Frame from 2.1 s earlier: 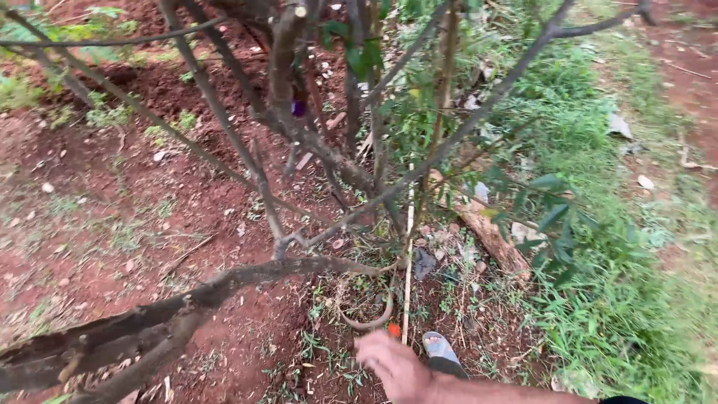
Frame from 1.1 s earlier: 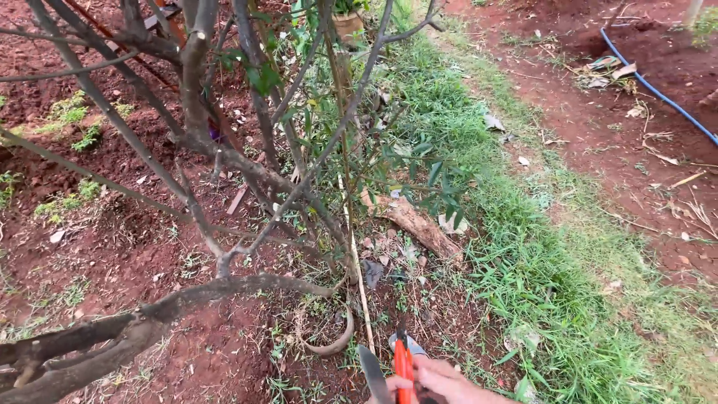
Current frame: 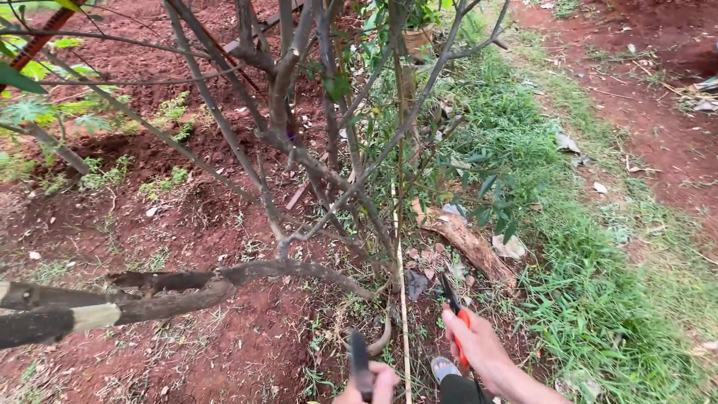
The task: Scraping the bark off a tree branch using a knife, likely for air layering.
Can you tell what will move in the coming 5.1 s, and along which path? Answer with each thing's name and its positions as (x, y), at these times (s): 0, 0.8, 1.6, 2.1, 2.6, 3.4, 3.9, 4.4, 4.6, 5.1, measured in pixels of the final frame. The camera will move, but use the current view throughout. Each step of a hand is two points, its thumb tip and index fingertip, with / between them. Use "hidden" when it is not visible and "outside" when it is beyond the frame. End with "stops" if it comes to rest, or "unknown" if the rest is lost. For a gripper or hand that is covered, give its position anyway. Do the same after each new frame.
knife with steel blade and dark handle: hidden (258, 175) (246, 180) (240, 190) (223, 187) (209, 197) (219, 202) (223, 212) (210, 197) (230, 211)
orange-handled pruning shears: (458, 314) (336, 195) (315, 176) (316, 183) (317, 183) stops
short thin twig: (291, 159) (291, 159) (286, 162) (286, 161) (284, 159) (280, 166) (278, 171) (277, 177) (273, 172) (281, 173)
right hand: (445, 314)/(440, 325) (332, 214)/(329, 212) (317, 196)/(310, 193) (316, 207)/(316, 199) (319, 208)/(321, 198) (319, 209)/(325, 195) (321, 206)/(332, 197) (317, 198)/(329, 190) (318, 197)/(329, 194) (322, 203)/(322, 196)

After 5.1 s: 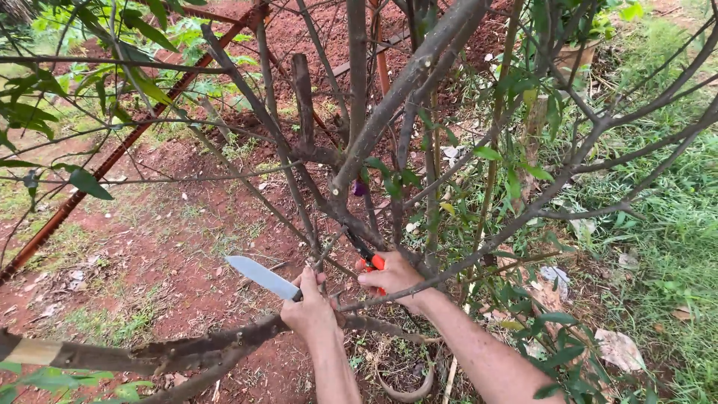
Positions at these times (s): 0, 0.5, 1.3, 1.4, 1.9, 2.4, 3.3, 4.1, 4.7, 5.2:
knife with steel blade and dark handle: (267, 279) (319, 281) (261, 259) (261, 255) (264, 247) (260, 250) (246, 272) outside outside outside
orange-handled pruning shears: (370, 260) (363, 264) (370, 263) (370, 260) (365, 254) (364, 264) (370, 271) (415, 347) outside outside
short thin twig: (326, 249) (346, 249) (326, 240) (326, 238) (326, 236) (324, 239) (300, 254) hidden hidden hidden
left hand: (308, 272)/(310, 273) (345, 281)/(356, 288) (303, 254)/(310, 254) (303, 252)/(311, 253) (306, 249)/(309, 254) (302, 251)/(308, 256) (284, 261)/(291, 266) outside outside unknown
right hand: (362, 286)/(365, 278) (352, 271)/(372, 282) (359, 275)/(364, 246) (359, 270)/(366, 243) (349, 268)/(364, 277) (358, 280)/(372, 285) (360, 283)/(369, 287) (406, 360)/(405, 357) outside outside

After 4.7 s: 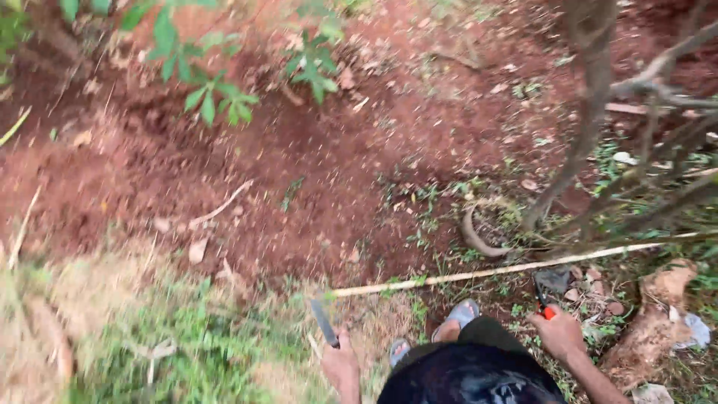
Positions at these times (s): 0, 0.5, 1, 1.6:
knife with steel blade and dark handle: (325, 324) (381, 309) (463, 287) outside
orange-handled pruning shears: (546, 309) outside outside outside
right hand: (529, 315)/(537, 318) outside outside outside

